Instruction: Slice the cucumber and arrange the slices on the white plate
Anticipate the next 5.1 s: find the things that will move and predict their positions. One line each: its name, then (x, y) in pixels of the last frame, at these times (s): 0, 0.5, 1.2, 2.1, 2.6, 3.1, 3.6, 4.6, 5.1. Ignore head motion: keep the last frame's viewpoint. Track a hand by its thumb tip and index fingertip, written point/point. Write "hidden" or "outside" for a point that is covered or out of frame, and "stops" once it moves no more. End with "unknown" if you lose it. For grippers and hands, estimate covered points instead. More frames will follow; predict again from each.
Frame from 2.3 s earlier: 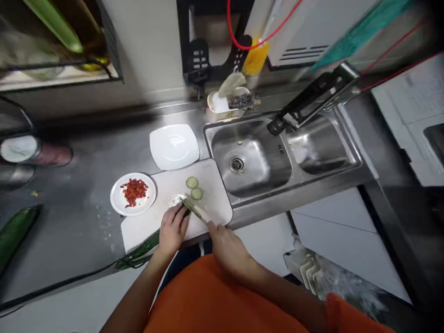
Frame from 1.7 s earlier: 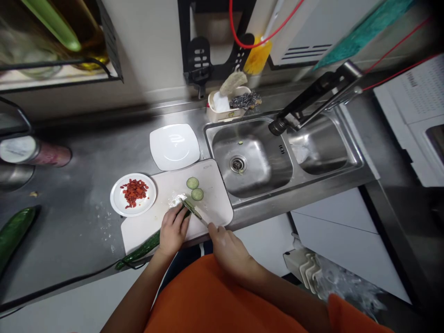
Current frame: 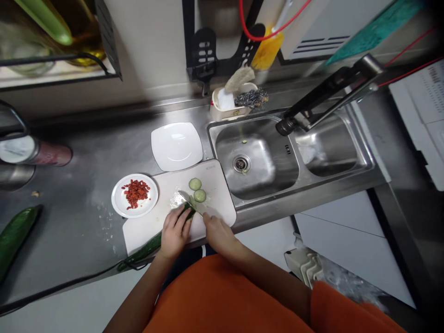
kitchen knife: (196, 205) (200, 205) (200, 220) (199, 214) (197, 211) (194, 208) (192, 205) (212, 196) (213, 199)
left hand: (189, 220)/(191, 209) (189, 220)/(190, 208) (189, 220)/(189, 210) (189, 220)/(190, 210) (189, 220)/(190, 210) (189, 220)/(190, 210) (189, 220)/(190, 209) (199, 215)/(200, 204) (198, 183)/(199, 186)
right hand: (212, 223)/(205, 219) (220, 220)/(214, 218) (222, 239)/(214, 237) (221, 236)/(212, 236) (217, 232)/(210, 231) (212, 228)/(205, 225) (208, 223)/(202, 220) (221, 207)/(218, 197) (225, 209)/(219, 198)

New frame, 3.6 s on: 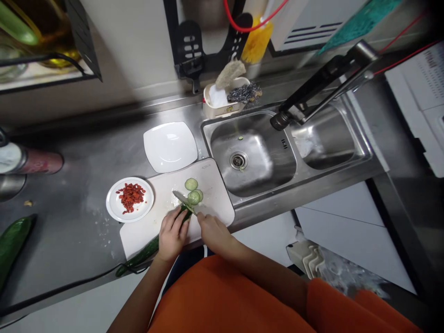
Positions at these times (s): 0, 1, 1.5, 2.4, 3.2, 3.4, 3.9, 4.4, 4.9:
kitchen knife: (189, 205) (209, 196) (210, 199) (215, 212) (199, 219) (199, 219) (198, 218) (195, 215) (192, 211)
left hand: (186, 221)/(187, 210) (196, 215)/(196, 205) (193, 183)/(195, 186) (183, 192)/(180, 187) (185, 219)/(185, 209) stops
right hand: (206, 223)/(199, 220) (218, 206)/(214, 196) (223, 207)/(216, 197) (234, 228)/(226, 221) (220, 241)/(212, 236) (221, 241)/(212, 236) (220, 239)/(212, 238) (218, 238)/(210, 237) (213, 233)/(206, 232)

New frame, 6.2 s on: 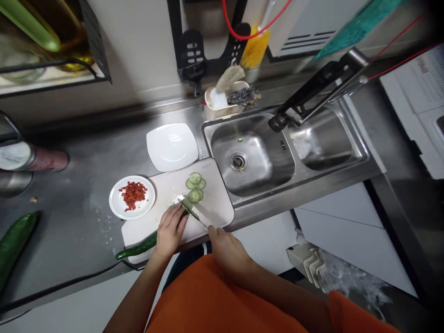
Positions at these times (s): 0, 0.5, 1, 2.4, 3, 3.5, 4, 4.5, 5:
kitchen knife: (197, 216) (196, 217) (194, 211) (193, 201) (205, 201) (212, 201) (205, 208) (198, 214) (197, 215)
cucumber with a cut end: (151, 240) (150, 241) (150, 241) (150, 241) (141, 248) (141, 248) (141, 248) (150, 242) (151, 240)
left hand: (185, 218)/(185, 208) (185, 217)/(185, 208) (185, 216)/(185, 207) (185, 217)/(185, 207) (197, 202)/(198, 198) (200, 194)/(192, 176) (184, 197)/(179, 188) (184, 216)/(184, 209) (184, 216)/(184, 209)
right hand: (218, 237)/(212, 238) (219, 237)/(211, 238) (216, 235)/(208, 234) (207, 217)/(204, 215) (218, 212)/(212, 208) (224, 209)/(216, 199) unknown

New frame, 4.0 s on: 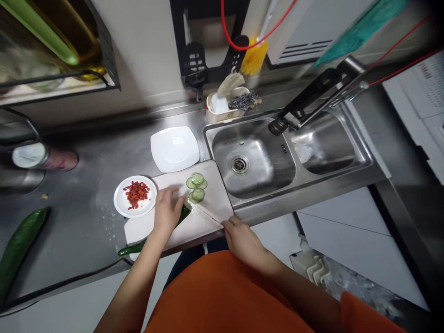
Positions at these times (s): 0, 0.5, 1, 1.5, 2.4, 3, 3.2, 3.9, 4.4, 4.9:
kitchen knife: (205, 208) (197, 214) (197, 214) (195, 212) (190, 206) (187, 202) (189, 203) (198, 211) (200, 206) (204, 206)
cucumber with a cut end: (142, 244) (151, 239) (152, 237) (151, 237) (151, 237) (151, 237) (151, 239) (118, 253) (113, 247) (116, 243)
left hand: (185, 196)/(180, 188) (184, 215)/(185, 208) (184, 216)/(185, 209) (184, 215)/(185, 209) (184, 215)/(185, 207) (184, 215)/(186, 207) (185, 217)/(186, 207) (146, 232)/(143, 219) (140, 235)/(131, 223) (193, 209)/(185, 201)

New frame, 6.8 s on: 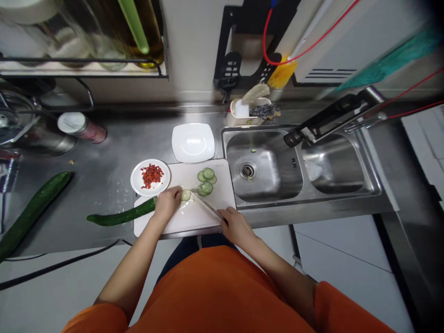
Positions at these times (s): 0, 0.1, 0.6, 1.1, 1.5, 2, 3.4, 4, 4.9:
kitchen knife: (210, 208) (208, 208) (197, 206) (195, 204) (194, 204) (206, 205) (216, 214) (205, 211) (201, 210)
cucumber slice: (186, 195) (185, 195) (183, 194) (184, 194) (184, 194) (182, 194) hidden (175, 192) (175, 192)
cucumber slice: hidden hidden hidden hidden hidden (206, 187) (191, 197) stops
left hand: (178, 193)/(182, 194) (178, 192)/(182, 192) (177, 196)/(180, 191) (177, 196)/(180, 191) (177, 196)/(180, 191) (175, 194)/(176, 194) (186, 194)/(188, 192) (189, 202)/(187, 193) (190, 200)/(187, 193)
right hand: (225, 219)/(217, 213) (222, 219)/(217, 217) (212, 221)/(207, 218) (213, 219)/(207, 216) (211, 219)/(205, 217) (225, 222)/(218, 221) (235, 230)/(229, 230) (223, 229)/(216, 225) (217, 229)/(209, 225)

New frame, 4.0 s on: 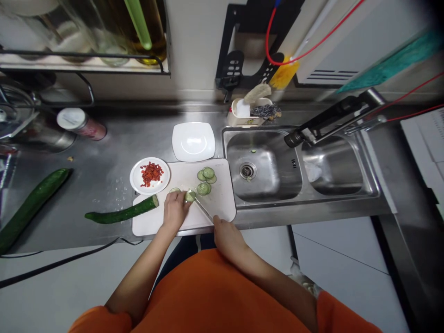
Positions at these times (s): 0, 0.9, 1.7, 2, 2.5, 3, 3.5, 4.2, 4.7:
kitchen knife: (205, 210) (200, 209) (211, 217) (213, 215) (217, 214) (217, 214) (204, 208) (204, 210) (211, 217)
cucumber slice: (191, 196) (190, 195) (177, 193) (177, 193) (173, 192) (173, 192) (173, 192) (173, 192) hidden
cucumber slice: (203, 188) (203, 188) (203, 188) (203, 188) (204, 189) (193, 194) (193, 195) (193, 195) (177, 194)
left hand: (189, 201)/(186, 192) (190, 199)/(186, 192) (171, 193)/(170, 193) (178, 192)/(177, 189) (200, 193)/(198, 190) (186, 196)/(188, 193) (186, 195)/(189, 190) (186, 195)/(189, 192) (171, 194)/(171, 192)
right hand: (222, 229)/(215, 224) (216, 228)/(208, 225) (229, 237)/(222, 236) (231, 235)/(225, 234) (236, 235)/(230, 234) (234, 232)/(228, 230) (220, 228)/(212, 221) (221, 230)/(212, 225) (232, 238)/(222, 232)

